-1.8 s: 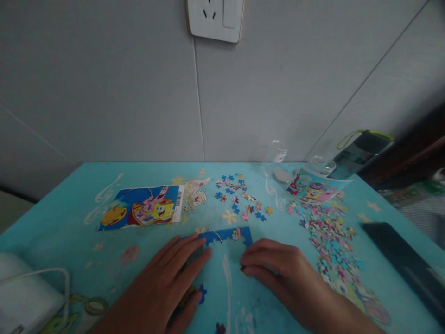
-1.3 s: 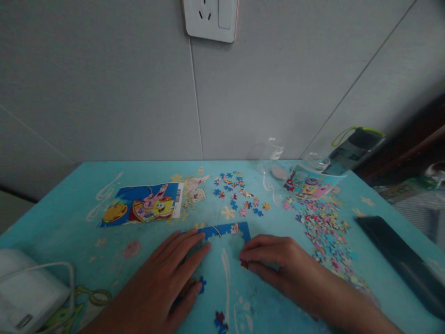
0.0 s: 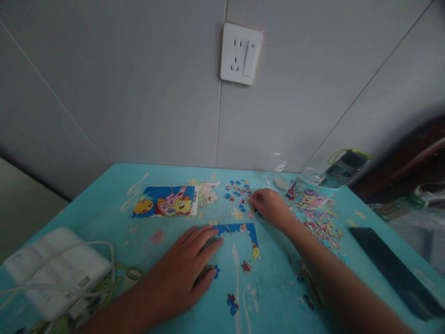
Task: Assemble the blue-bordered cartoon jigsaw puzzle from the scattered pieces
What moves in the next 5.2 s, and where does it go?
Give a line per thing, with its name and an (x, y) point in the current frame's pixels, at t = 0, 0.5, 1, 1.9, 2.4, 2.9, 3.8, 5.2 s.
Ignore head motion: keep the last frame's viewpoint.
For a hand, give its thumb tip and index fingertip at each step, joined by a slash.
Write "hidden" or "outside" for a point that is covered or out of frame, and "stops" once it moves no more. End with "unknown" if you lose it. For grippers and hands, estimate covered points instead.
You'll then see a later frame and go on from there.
pink and white puzzle piece: (253, 205) (251, 201) (258, 262) (258, 260) (253, 265) (246, 267) hidden (242, 268)
blue and red puzzle piece: (232, 303) (232, 303) (232, 303) (232, 303) (232, 303) (232, 303) (234, 310) (251, 264)
right hand: (252, 200)/(254, 200) (250, 199)/(250, 200) (261, 257)/(255, 267) (262, 268)/(255, 261) (258, 274)/(256, 266) (250, 276)/(248, 267) (240, 321)/(235, 314) (256, 262)/(245, 264)

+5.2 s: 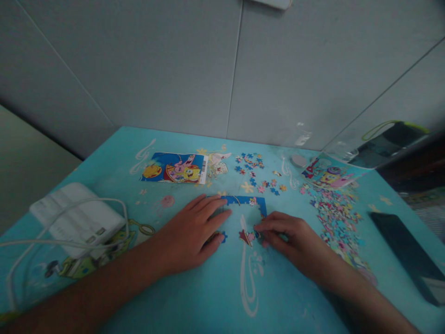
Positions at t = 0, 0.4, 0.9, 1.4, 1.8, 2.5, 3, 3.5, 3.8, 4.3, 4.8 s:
blue and red puzzle piece: (259, 234) (258, 230) (257, 232) (257, 234) (237, 239) (235, 240) (235, 240) (235, 240) (235, 240) (233, 239) (232, 237)
right hand: (265, 233)/(253, 233) (267, 235)/(258, 232) (263, 239)/(257, 233) (262, 240)/(260, 234) (246, 247)/(246, 237) (251, 245)/(250, 242) (246, 248)/(244, 242) (247, 246)/(242, 241) (247, 244)/(236, 239) (246, 246)/(235, 241) (237, 244)/(232, 237)

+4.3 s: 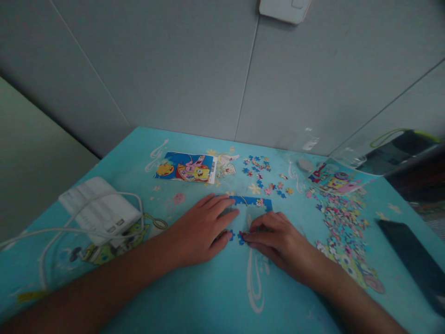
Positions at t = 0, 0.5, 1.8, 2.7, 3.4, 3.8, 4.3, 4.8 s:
right hand: (253, 245)/(243, 239) (244, 243)/(240, 235) (268, 224)/(259, 219) (255, 241)/(250, 238) (255, 241)/(249, 241) (256, 242)/(249, 242) (273, 215)/(265, 209) (272, 216)/(262, 207)

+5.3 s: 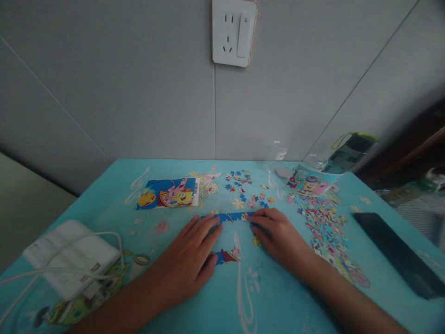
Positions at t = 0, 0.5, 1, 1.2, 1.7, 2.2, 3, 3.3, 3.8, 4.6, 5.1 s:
left hand: (212, 254)/(225, 229) (211, 253)/(225, 228) (212, 254)/(225, 229) (212, 254)/(224, 229) (213, 252)/(224, 230) (212, 255)/(224, 231) (210, 244)/(224, 231) (207, 241)/(223, 230) stops
right hand: (256, 229)/(245, 220) (241, 256)/(233, 247) (239, 268)/(226, 260) (234, 277)/(220, 266) (233, 277)/(222, 268) (234, 272)/(220, 265) (235, 267)/(222, 262) (269, 215)/(260, 211) (272, 207)/(268, 203) (272, 209)/(267, 209) (284, 204)/(276, 202)

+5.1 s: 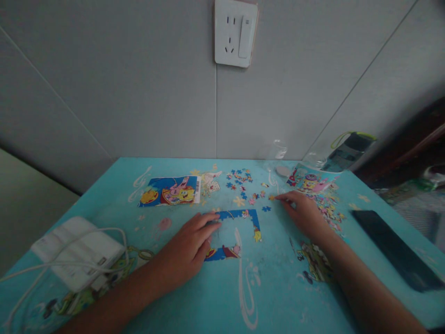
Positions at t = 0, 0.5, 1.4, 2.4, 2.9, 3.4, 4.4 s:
left hand: (208, 236)/(224, 226) (204, 239)/(223, 224) (204, 239)/(223, 225) (210, 240)/(224, 226) (210, 237)/(223, 225) (198, 216)/(203, 199) (191, 214)/(197, 201)
right hand: (284, 202)/(276, 200) (279, 202)/(271, 196) (278, 201)/(273, 198) (277, 202)/(272, 199) (277, 202)/(272, 200) (277, 203)/(271, 200) (230, 218)/(227, 204)

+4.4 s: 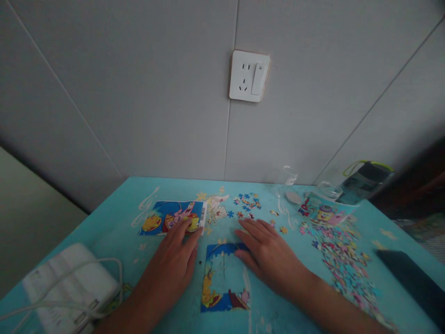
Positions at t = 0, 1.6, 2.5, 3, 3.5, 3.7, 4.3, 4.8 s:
left hand: (195, 245)/(203, 229) (213, 299)/(229, 265) unknown
right hand: (239, 254)/(235, 235) (270, 285)/(261, 278) (267, 297)/(263, 289) (265, 299)/(261, 290) (263, 307)/(263, 300) (277, 276)/(276, 281) (292, 241)/(288, 241) (287, 248)/(281, 244)

